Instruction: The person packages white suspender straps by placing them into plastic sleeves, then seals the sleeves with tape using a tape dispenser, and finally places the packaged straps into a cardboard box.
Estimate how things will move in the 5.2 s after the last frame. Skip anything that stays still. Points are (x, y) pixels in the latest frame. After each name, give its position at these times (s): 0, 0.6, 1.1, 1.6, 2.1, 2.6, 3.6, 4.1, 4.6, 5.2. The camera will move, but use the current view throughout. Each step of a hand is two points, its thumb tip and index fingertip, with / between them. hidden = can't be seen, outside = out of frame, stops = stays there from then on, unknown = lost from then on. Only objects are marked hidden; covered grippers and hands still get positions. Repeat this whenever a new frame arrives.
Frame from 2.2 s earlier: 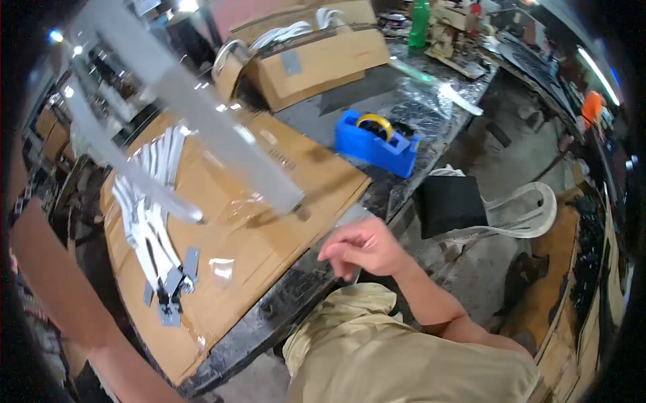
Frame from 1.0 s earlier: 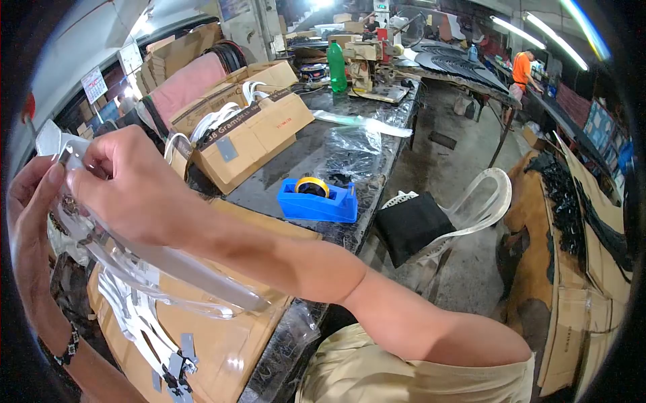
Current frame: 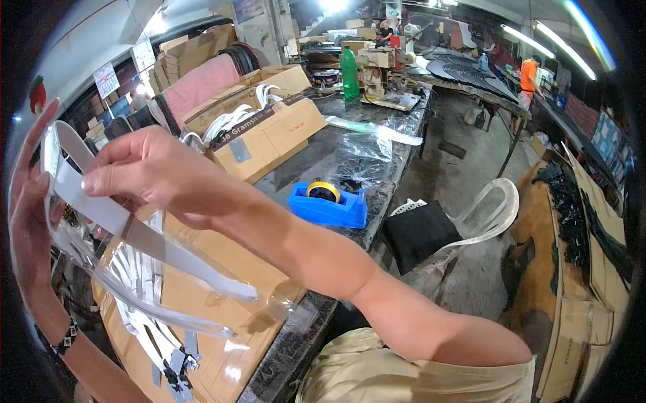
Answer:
white suspender straps in clear plastic sleeves: (86, 201) (99, 215) (102, 218) (112, 225) (109, 238) (114, 246) (138, 246) (162, 255) (170, 255) (180, 264)
left hand: (49, 162)/(63, 112) (76, 193)/(65, 150) (84, 197)/(76, 149) (82, 198)/(83, 150) (81, 200)/(87, 152) (93, 211)/(96, 169) (119, 217)/(123, 175) (128, 248)/(139, 241) (154, 265)/(153, 255) (160, 258)/(159, 255)
right hand: (89, 183)/(88, 193) (89, 188)/(102, 165) (121, 218)/(124, 231) (117, 221)/(121, 229) (108, 221)/(118, 237) (119, 226)/(134, 237) (141, 238)/(149, 250) (154, 239)/(162, 245) (162, 242)/(179, 251) (179, 255)/(193, 255)

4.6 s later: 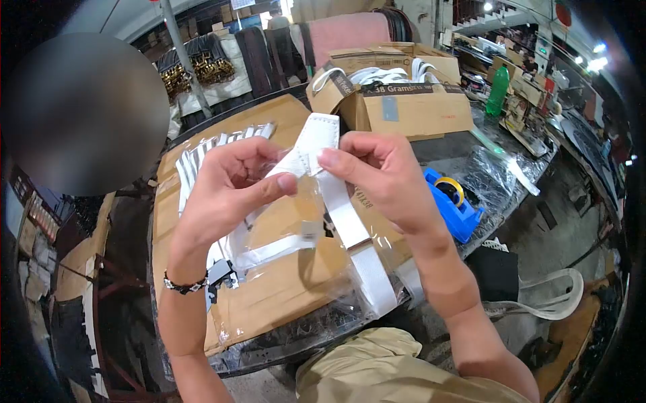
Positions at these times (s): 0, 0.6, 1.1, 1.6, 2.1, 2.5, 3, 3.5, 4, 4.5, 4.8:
white suspender straps in clear plastic sleeves: (321, 176) (323, 191) (335, 200) (339, 210) (327, 200) (330, 213) (325, 213) (328, 217) (330, 217) (321, 218) (317, 219)
left hand: (294, 177)/(292, 165) (302, 172)/(297, 169) (326, 185)/(318, 173) (325, 191)/(316, 188) (313, 183)/(302, 178) (324, 202)/(309, 198) (315, 197)/(308, 193) (318, 206)/(310, 194) (317, 205)/(310, 190) (318, 201)/(308, 197) (308, 199)/(300, 198)
right hand: (324, 157)/(333, 177) (332, 182)/(343, 188) (339, 194)/(343, 194) (328, 193)/(336, 196) (341, 191)/(337, 195) (333, 192)/(331, 194) (327, 199)/(328, 200) (326, 201)/(325, 199) (320, 199)/(318, 190) (322, 207)/(317, 197) (316, 202)/(317, 193)

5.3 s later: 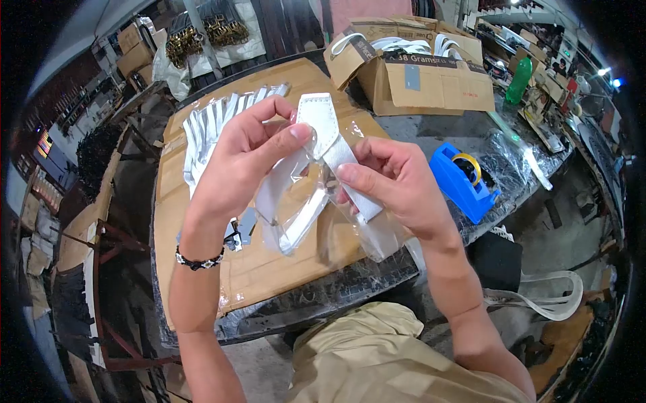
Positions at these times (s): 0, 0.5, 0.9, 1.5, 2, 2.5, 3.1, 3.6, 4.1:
white suspender straps in clear plastic sleeves: (321, 153) (329, 161) (331, 173) (335, 177) (338, 180) (344, 180) (346, 188) (340, 181) (342, 186)
left hand: (308, 130)/(305, 131) (318, 142)/(316, 139) (310, 167)/(313, 147) (307, 179)/(324, 166) (318, 162)/(323, 164) (329, 175)/(322, 161) (341, 179)/(330, 176) (332, 178)/(318, 171) (335, 188)/(324, 181)
right hand: (346, 172)/(338, 175) (345, 169)/(345, 174) (358, 180)/(350, 181) (364, 181)/(360, 178) (360, 190)/(361, 187) (364, 180)/(362, 185) (356, 179)/(361, 180) (358, 178)/(360, 182) (351, 177)/(352, 183)

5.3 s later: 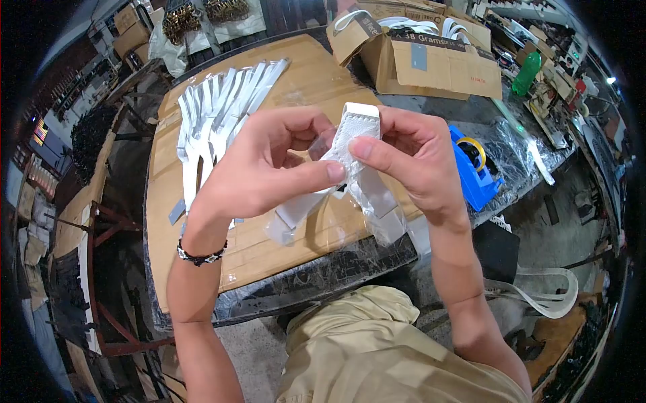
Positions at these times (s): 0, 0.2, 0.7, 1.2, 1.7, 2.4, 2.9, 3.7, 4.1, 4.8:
white suspender straps in clear plastic sleeves: (350, 166) (351, 165) (352, 163) (346, 157) (351, 159) (365, 152) (345, 159) (356, 168) (358, 167) (350, 160)
piece of clear tape: hidden hidden hidden hidden hidden hidden hidden (496, 176) (500, 184) (506, 201)
left hand: (347, 169)/(337, 151) (347, 159)/(336, 155) (352, 159)/(343, 154) (343, 151)/(335, 150) (338, 149)/(331, 150) (360, 150)/(355, 145) (335, 159)/(329, 153) (338, 151)/(328, 152) (340, 150)/(329, 150) (341, 156)/(334, 154)
right hand: (356, 147)/(353, 146) (355, 145)/(354, 146) (356, 143)/(353, 143) (389, 136)/(376, 131) (501, 147)/(500, 148) (492, 148)/(492, 152) (504, 179)/(501, 175) (503, 177)/(500, 179) (505, 188)/(501, 192) (516, 195)/(511, 193)

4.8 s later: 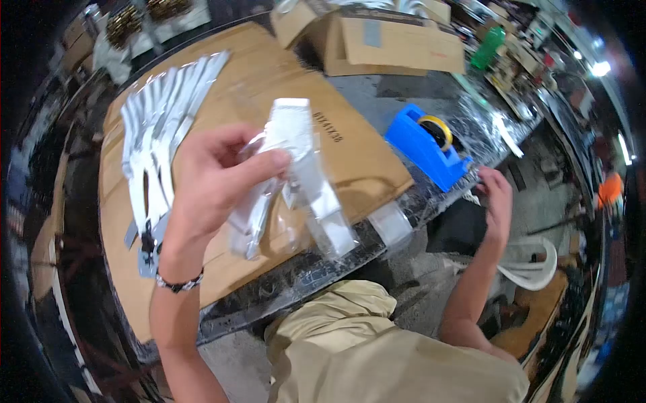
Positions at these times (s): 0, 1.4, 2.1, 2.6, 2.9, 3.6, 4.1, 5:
white suspender straps in clear plastic sleeves: (295, 161) (312, 166) (311, 166) (296, 167) (293, 165) (292, 171) (291, 177) (291, 182)
piece of clear tape: (475, 179) (314, 148) (309, 147) (301, 155) (299, 155) hidden hidden hidden
left hand: (282, 159)/(275, 156) (316, 155)/(306, 163) (315, 155)/(308, 163) (286, 164)/(282, 160) (286, 163)/(280, 157) (289, 173)/(280, 166) (288, 179)/(273, 167) (280, 171)/(278, 169)
right hand: (486, 173)/(480, 171) (328, 147)/(297, 101) (320, 142)/(301, 97) (315, 146)/(307, 96) (310, 139)/(304, 96) (303, 133)/(290, 85) (296, 145)/(284, 90) (298, 159)/(281, 111)

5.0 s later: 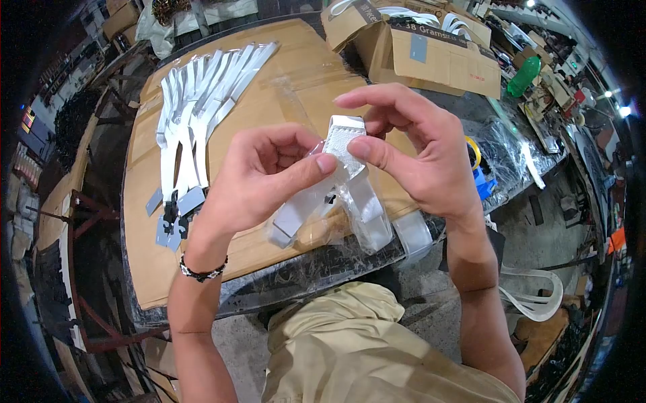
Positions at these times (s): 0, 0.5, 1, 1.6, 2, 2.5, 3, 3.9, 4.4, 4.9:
white suspender straps in clear plastic sleeves: (341, 171) (340, 175) (341, 174) (318, 147) (323, 33) hidden (298, 15) (303, 149) (316, 165) (325, 163)
left hand: (334, 159)/(328, 159) (332, 164)/(327, 168) (335, 160)/(329, 165) (309, 126)/(303, 132) outside/(311, 1) unknown
right hand: (352, 151)/(344, 106) (353, 160)/(342, 113) (356, 165)/(338, 105) (373, 103)/(339, 48) outside unknown

